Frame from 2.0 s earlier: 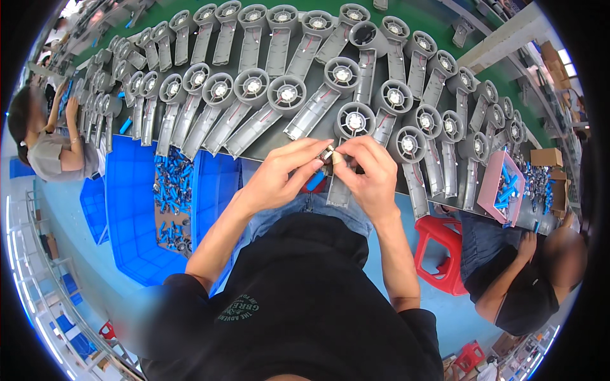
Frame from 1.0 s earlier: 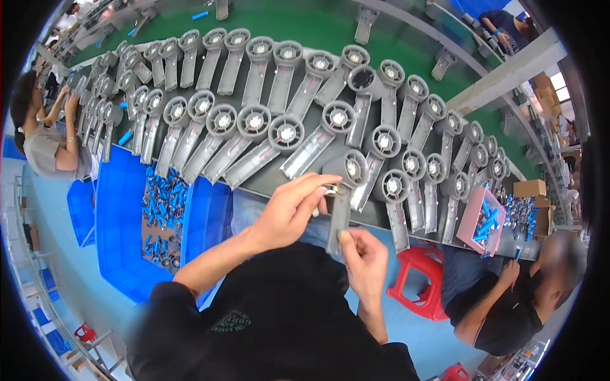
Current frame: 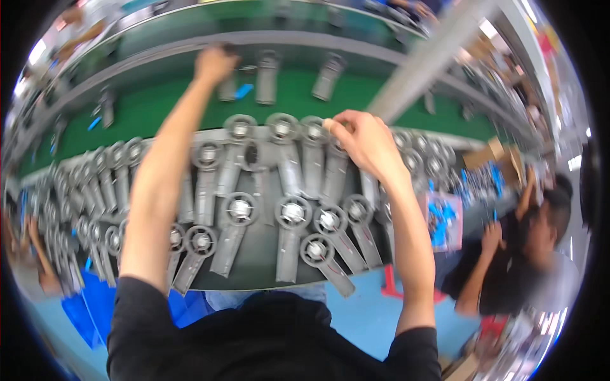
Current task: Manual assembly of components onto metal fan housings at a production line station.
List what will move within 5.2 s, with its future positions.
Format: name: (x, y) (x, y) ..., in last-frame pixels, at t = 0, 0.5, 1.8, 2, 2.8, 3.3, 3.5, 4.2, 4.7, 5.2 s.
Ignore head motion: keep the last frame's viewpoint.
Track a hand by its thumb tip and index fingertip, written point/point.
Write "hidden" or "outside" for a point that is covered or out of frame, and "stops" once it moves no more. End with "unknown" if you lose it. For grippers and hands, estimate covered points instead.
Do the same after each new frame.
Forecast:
gray fan housing: (227, 76) (237, 255) (247, 315) stops
blue battery with circuit board: hidden (440, 217) (226, 280) (210, 275) (247, 264) (235, 261) (241, 264) (248, 271) (249, 274) (249, 282)
left hand: (232, 57)/(223, 47) (240, 242)/(223, 200) (236, 286)/(239, 273) (259, 275)/(263, 263) (262, 261)/(259, 256) (244, 271)/(241, 251) (244, 274)/(241, 257) (246, 279)/(248, 262) (247, 281)/(250, 262) (240, 280)/(252, 263)
right hand: (330, 124)/(340, 127) (438, 212)/(447, 214) (297, 280)/(292, 269) (288, 272)/(287, 262) (272, 265)/(276, 254) (263, 262)/(261, 254) (261, 265)/(259, 258) (259, 268)/(258, 262) stops

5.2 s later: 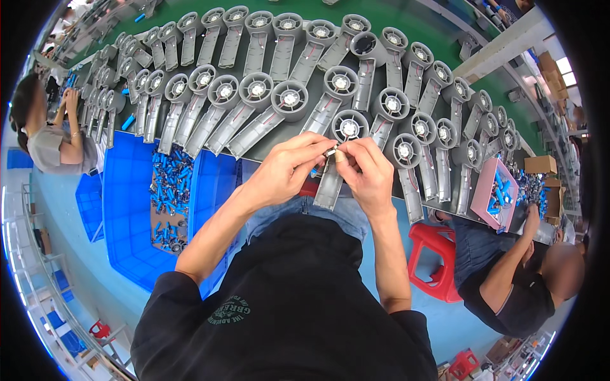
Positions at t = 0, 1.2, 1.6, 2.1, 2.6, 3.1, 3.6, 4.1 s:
gray fan housing: (340, 152) (390, 2) outside stops
gray fan housing: hidden outside outside (344, 142) (351, 143) stops
blue battery with circuit board: (322, 162) outside stops
blue battery with circuit board: hidden hidden hidden (501, 199) (506, 218) (505, 216) (491, 176) (433, 114)
blue battery with circuit board: hidden hidden hidden hidden (520, 194) (528, 184) (525, 169) (435, 152)
left hand: (312, 158)/(334, 142) outside outside (346, 139)/(354, 95) (352, 137)/(352, 99) (367, 138)/(371, 117) (477, 190)/(498, 167) (427, 129)/(445, 98)
right hand: (337, 153)/(342, 147) (389, 23)/(396, 37) (467, 68)/(469, 83) (499, 202)/(506, 197) (516, 201)/(523, 196) (524, 189)/(531, 184) (520, 181)/(525, 166) (433, 164)/(439, 153)

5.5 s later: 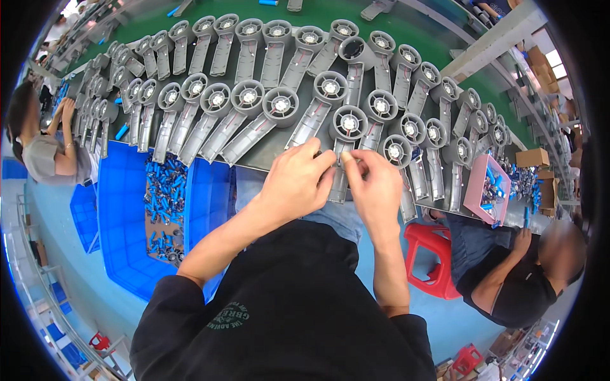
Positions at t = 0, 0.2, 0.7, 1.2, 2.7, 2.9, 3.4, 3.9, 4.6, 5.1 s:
gray fan housing: (345, 148) (345, 148) (345, 148) (345, 148) (345, 148) (345, 148) (345, 148) (353, 134) (345, 3) outside
gray fan housing: (376, 9) (376, 9) (376, 9) (376, 9) (376, 9) (376, 9) (376, 9) (376, 9) outside outside
blue battery with circuit board: hidden hidden (310, 151) (312, 171) (316, 174) (315, 174) (314, 180) (337, 125) (296, 3) (296, 3)
left hand: (330, 170)/(328, 163) (328, 171)/(324, 163) (327, 158)/(326, 151) (315, 155)/(323, 135) (311, 159)/(324, 141) (310, 158)/(324, 139) (311, 161)/(326, 144) (326, 119)/(343, 110) outside outside
right hand: (346, 157)/(351, 154) (337, 154)/(344, 158) (341, 156)/(340, 146) (336, 152)/(338, 145) (331, 151)/(335, 147) (330, 149)/(334, 145) (337, 163)/(343, 159) (363, 194)/(362, 197) (359, 15)/(368, 31) (451, 123)/(451, 123)

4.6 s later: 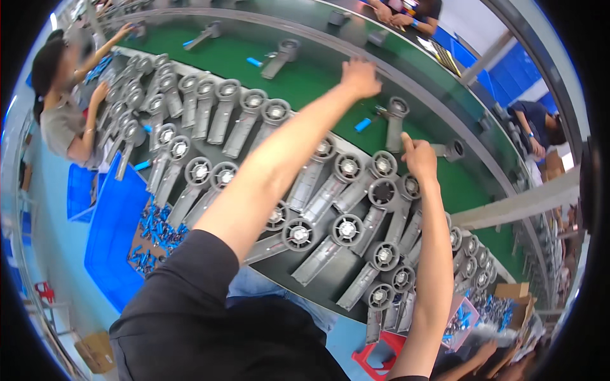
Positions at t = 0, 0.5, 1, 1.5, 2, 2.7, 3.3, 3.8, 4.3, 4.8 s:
gray fan housing: (396, 122) (278, 64) stops
gray fan housing: (364, 104) (340, 79) (334, 285) (327, 283) stops
blue battery with circuit board: (398, 295) (398, 295) (397, 298) (371, 327) (343, 306) (309, 278) (313, 283) (307, 295) (319, 286) (314, 287)
left hand: (377, 84)/(372, 70) (349, 57)/(340, 39) (339, 281)/(357, 253) (345, 318)/(372, 302) (319, 284)/(322, 279) (326, 271)/(321, 278) (311, 280)/(322, 264) (309, 286)/(326, 271) stops
right hand: (403, 135)/(405, 152) (438, 280)/(440, 276) (396, 303)/(405, 295) (375, 322)/(388, 312) (336, 292)/(340, 284) (325, 275)/(331, 270) (326, 280)/(330, 276) stops

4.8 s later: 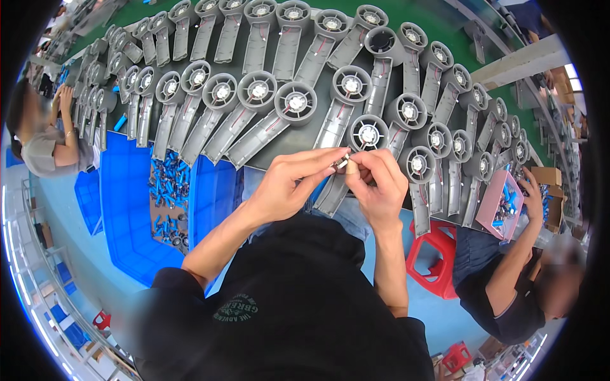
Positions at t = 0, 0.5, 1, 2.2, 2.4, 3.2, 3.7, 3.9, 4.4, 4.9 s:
gray fan housing: (353, 160) (353, 160) (353, 160) outside outside stops
gray fan housing with black center: (455, 12) (455, 12) (455, 12) (455, 12) outside (491, 123) (379, 167) (371, 162) (365, 172) (365, 172)
blue battery with circuit board: (335, 167) (322, 186) (320, 188) outside outside stops
blue battery with circuit board: hidden hidden hidden hidden hidden (513, 200) (528, 209) (539, 213) (377, 204) (275, 185)
left hand: (326, 170)/(346, 150) (326, 164)/(345, 147) (324, 164)/(346, 152) outside outside (367, 59)/(359, 9) (373, 148)/(365, 106) (373, 143)/(363, 104) (375, 196)/(398, 168) (354, 186)/(353, 176)
right hand: (349, 161)/(355, 157) (349, 159)/(354, 156) (348, 159)/(353, 156) outside/(390, 4) (378, 4)/(386, 10) (514, 197)/(518, 198) (532, 203)/(537, 197) (546, 210)/(550, 196) (418, 176)/(397, 123) (389, 180)/(382, 169)

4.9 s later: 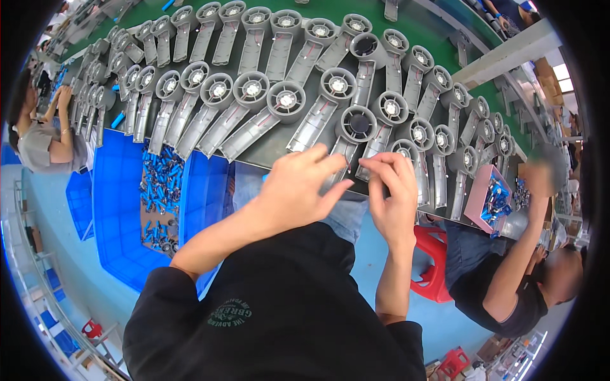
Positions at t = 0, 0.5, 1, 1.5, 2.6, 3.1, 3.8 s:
gray fan housing with black center: (349, 145) (349, 145) (349, 145) (349, 145) (349, 145) (349, 145) (393, 97)
blue battery with circuit board: (266, 178) (321, 154) (326, 169) (321, 178) (322, 178) (323, 179) (351, 118)
left hand: (342, 179)/(341, 169) (332, 158)/(331, 152) (325, 161)/(332, 135) (323, 163)/(336, 141) (322, 162)/(337, 139) (319, 163)/(341, 145) (360, 39)/(378, 47)
right hand: (375, 174)/(368, 163) (345, 158)/(343, 150) (346, 155)/(349, 149) (343, 158)/(347, 152) (343, 154)/(347, 148) (343, 155)/(347, 150) (394, 150)/(392, 161)

